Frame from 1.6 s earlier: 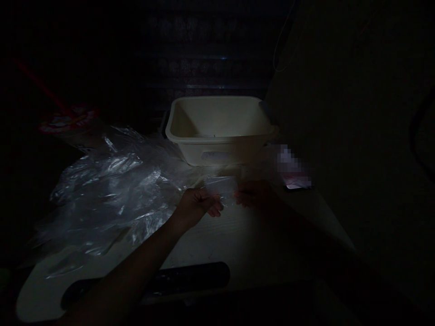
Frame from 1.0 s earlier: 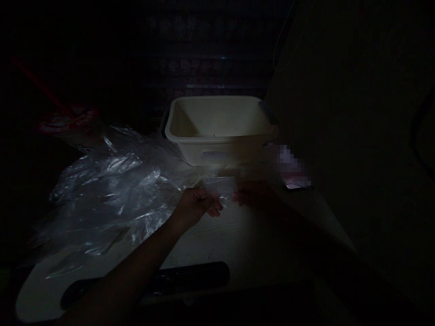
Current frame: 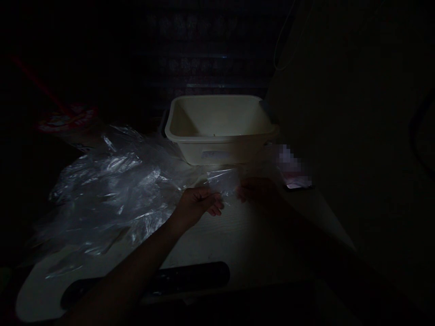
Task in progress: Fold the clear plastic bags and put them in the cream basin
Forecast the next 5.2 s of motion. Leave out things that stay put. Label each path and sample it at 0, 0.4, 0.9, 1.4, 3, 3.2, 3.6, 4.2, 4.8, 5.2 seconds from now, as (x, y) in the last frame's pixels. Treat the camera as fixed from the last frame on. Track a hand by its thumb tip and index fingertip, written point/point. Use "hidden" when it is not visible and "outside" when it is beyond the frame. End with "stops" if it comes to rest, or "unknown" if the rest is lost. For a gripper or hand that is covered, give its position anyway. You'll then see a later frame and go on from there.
small folded clear plastic bag: (223, 184) (224, 184) (225, 189) (229, 195) (227, 194) (225, 148) (207, 115) (204, 138) (207, 131) (207, 131)
left hand: (221, 197)/(222, 206) (221, 197)/(222, 205) (215, 190)/(215, 192) (221, 197)/(219, 198) (191, 182)/(194, 179) (165, 138)/(164, 127) (171, 144)/(175, 139) (172, 150)/(180, 143) (171, 136)/(176, 130) (187, 179)/(193, 170)
right hand: (236, 189)/(240, 198) (238, 187)/(241, 196) (238, 190)/(238, 194) (238, 189)/(237, 191) (238, 188)/(243, 195) (242, 137)/(246, 144) (215, 114)/(220, 111) (208, 130)/(208, 134) (234, 111)/(221, 112) (203, 180)/(195, 174)

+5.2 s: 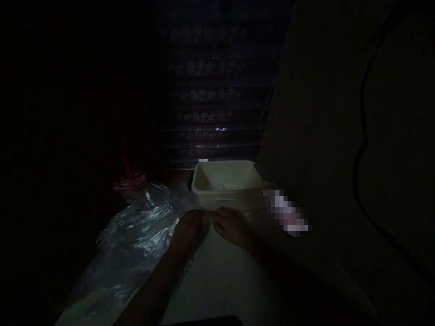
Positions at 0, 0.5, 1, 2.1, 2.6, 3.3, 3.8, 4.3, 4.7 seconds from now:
large clear plastic bag: (221, 216) (222, 218) (224, 219) (231, 221) (240, 218) (247, 214) (247, 219) (247, 210) (242, 246)
left hand: (203, 225)/(207, 217) (208, 225)/(207, 226) (209, 225)/(206, 227) (205, 228)/(205, 221) (204, 225)/(203, 223) (221, 233)/(219, 210) (230, 206)/(232, 208) (218, 187)/(222, 185) (210, 280)/(225, 274)
right hand: (216, 226)/(209, 221) (213, 224)/(212, 226) (215, 222)/(215, 226) (245, 216)/(240, 215) (274, 209)/(268, 203) (281, 213)/(277, 207) (268, 212)/(272, 184) (283, 182)/(273, 183) (282, 288)/(265, 285)

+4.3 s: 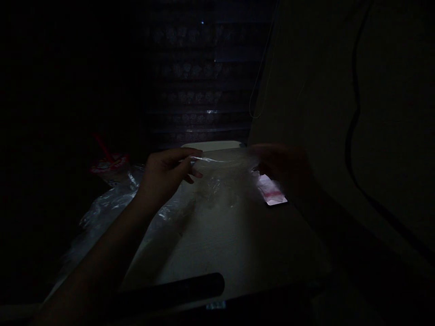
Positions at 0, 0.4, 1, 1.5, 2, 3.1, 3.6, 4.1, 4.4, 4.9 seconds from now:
large clear plastic bag: (224, 181) (224, 216) (230, 221) (228, 227) (224, 227) (223, 227) (224, 224) (219, 222) (217, 234) (219, 235)
left hand: (195, 160)/(200, 158) (193, 245)/(207, 239) (235, 261)/(233, 233) (232, 276)/(239, 249) (233, 277)/(234, 244) (245, 299)/(249, 254) (237, 251)/(247, 233) (186, 233)/(198, 221) (204, 260)/(222, 253) (236, 291)/(239, 262)
right hand: (259, 153)/(250, 156) (256, 246)/(243, 245) (252, 232)/(247, 222) (250, 216)/(247, 208) (247, 204)/(236, 198) (240, 219)/(232, 207) (253, 208)/(242, 202) (244, 184)/(242, 180) (224, 174)/(222, 171) (238, 220)/(234, 208)

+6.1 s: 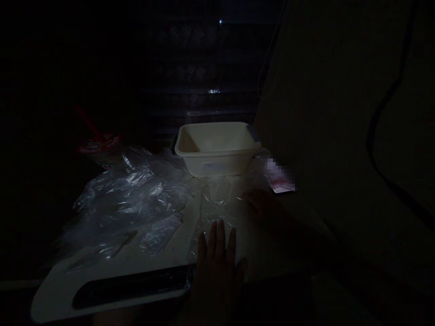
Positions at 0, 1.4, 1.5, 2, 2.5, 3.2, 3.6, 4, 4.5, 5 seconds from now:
left hand: (243, 260)/(236, 231) (242, 256)/(234, 228) (242, 256)/(234, 228) (240, 255)/(234, 229) (242, 255)/(234, 228) (247, 260)/(236, 232) (246, 261)/(239, 233) (248, 264)/(242, 237) (258, 257)/(252, 228) (238, 257)/(238, 227)
right hand: (249, 207)/(241, 199) (254, 209)/(255, 212) (254, 214)/(255, 216) (242, 221)/(241, 212) (260, 193)/(252, 187) (248, 217)/(239, 199) (238, 208)/(230, 191) (229, 206)/(221, 194) (232, 202)/(222, 194) (222, 214)/(225, 210)

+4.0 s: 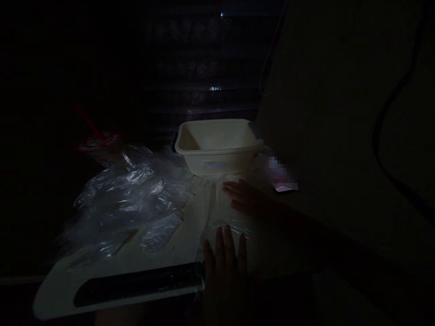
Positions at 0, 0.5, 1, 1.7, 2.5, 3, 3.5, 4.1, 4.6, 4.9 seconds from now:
left hand: (248, 264)/(243, 236) (259, 257)/(253, 227) (239, 257)/(239, 226) (207, 263)/(206, 233) (210, 275)/(211, 241) (202, 251)/(209, 223) (212, 257)/(218, 228) (209, 235)/(216, 217) (207, 279)/(214, 237) (204, 316)/(214, 260)
right hand: (230, 205)/(221, 193) (233, 201)/(223, 193) (223, 213)/(226, 209) (223, 206)/(227, 202) (207, 205)/(214, 196) (212, 193)/(216, 193) (206, 203)/(215, 197) stops

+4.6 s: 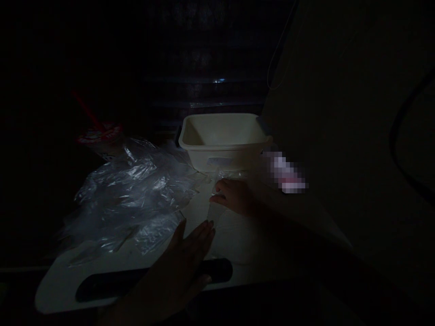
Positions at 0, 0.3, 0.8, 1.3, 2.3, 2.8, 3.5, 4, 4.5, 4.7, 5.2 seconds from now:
large clear plastic bag: (229, 217) (228, 216) (228, 216) (233, 206) (234, 204) (233, 205) stops
left hand: (210, 278)/(218, 236) (208, 317)/(219, 261) (201, 249)/(217, 227) (217, 249)/(222, 227) (249, 247)/(252, 220) (256, 247)/(257, 224) (266, 249)/(268, 226) (240, 224)/(247, 204) (240, 224)/(238, 202) (245, 233)/(250, 215) (250, 245)/(254, 220)
right hand: (210, 201)/(218, 193) (210, 201)/(218, 193) (208, 207)/(216, 197) (263, 189)/(262, 190) (264, 194)/(260, 187) (260, 192)/(258, 175) (252, 190)/(250, 181) (251, 187)/(246, 188) (255, 207)/(252, 195) (254, 209)/(252, 194) (253, 199)/(252, 187)

